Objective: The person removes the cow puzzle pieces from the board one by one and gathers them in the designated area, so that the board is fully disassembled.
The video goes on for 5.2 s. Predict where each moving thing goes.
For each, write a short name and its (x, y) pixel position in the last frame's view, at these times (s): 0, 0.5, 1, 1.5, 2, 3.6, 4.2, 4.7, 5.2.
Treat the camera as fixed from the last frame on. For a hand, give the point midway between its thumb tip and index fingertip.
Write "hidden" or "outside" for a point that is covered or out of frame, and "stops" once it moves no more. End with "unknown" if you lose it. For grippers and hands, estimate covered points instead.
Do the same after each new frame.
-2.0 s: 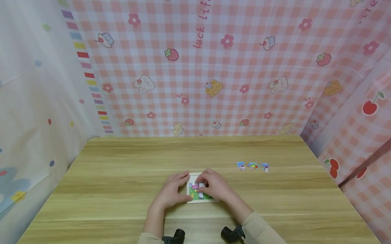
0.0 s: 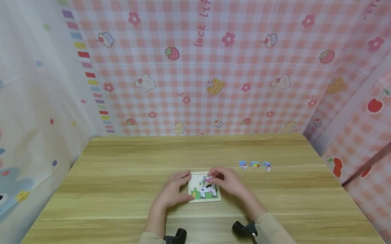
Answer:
pink cow-face puzzle piece: (207, 180) (232, 178) (244, 179) (248, 177) (248, 175) hidden (248, 176) stops
right hand: (207, 177) (230, 175) (241, 175) (244, 172) (245, 171) (223, 174) (205, 179) (201, 182) (201, 182)

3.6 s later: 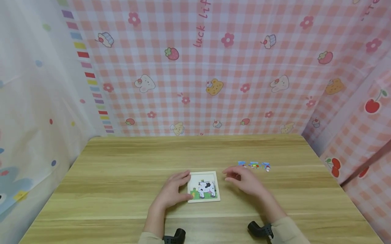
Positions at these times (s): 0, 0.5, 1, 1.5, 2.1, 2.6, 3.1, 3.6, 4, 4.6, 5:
white cow-body puzzle piece: (202, 186) (202, 186) (202, 186) (202, 186) (202, 185) (203, 185) (203, 185) (202, 185) (203, 185) (216, 180) (232, 179)
right hand: (222, 174) (205, 180) (200, 182) (200, 182) (201, 183) (202, 181) (203, 179) (202, 178) (202, 178) (215, 173) (230, 172)

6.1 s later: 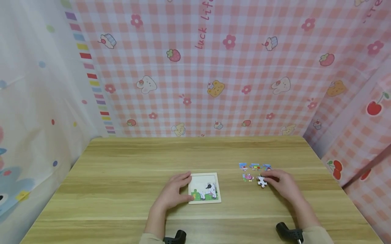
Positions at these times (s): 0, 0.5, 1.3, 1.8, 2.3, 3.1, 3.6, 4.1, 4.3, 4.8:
right hand: (259, 175) (257, 173) (255, 171) (236, 176) (218, 182) (208, 186) stops

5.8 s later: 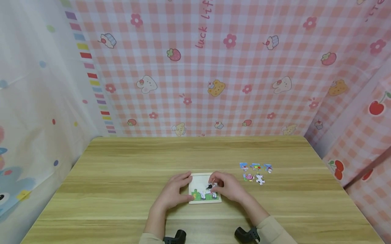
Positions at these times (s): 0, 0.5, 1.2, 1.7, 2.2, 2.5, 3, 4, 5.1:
black-spotted cow puzzle piece: (211, 186) (211, 186) (214, 184) (232, 180) (258, 178) (269, 178) (276, 179) (273, 179) (271, 179)
right hand: (209, 184) (209, 184) (210, 182) (228, 178) (252, 175) (263, 175) (270, 176) stops

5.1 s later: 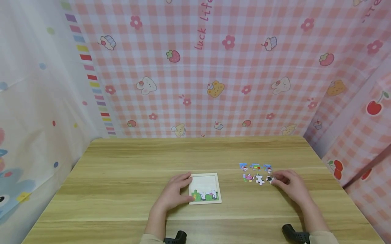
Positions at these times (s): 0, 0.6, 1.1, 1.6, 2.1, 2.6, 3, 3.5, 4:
left hand: (192, 184) (193, 184) (191, 178) (193, 174) (193, 177) stops
right hand: (268, 175) (257, 176) (230, 183) (205, 188) (197, 190) stops

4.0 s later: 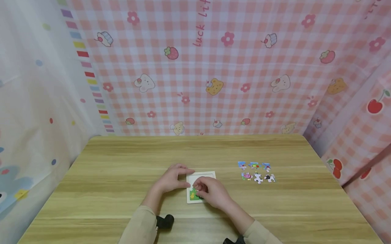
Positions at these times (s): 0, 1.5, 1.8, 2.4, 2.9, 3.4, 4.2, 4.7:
green yellow-flower puzzle piece: (194, 195) (201, 195) (217, 194) (249, 193) stops
right hand: (194, 188) (201, 186) (216, 184) (245, 184) (248, 183) (246, 182) (216, 186) (200, 191)

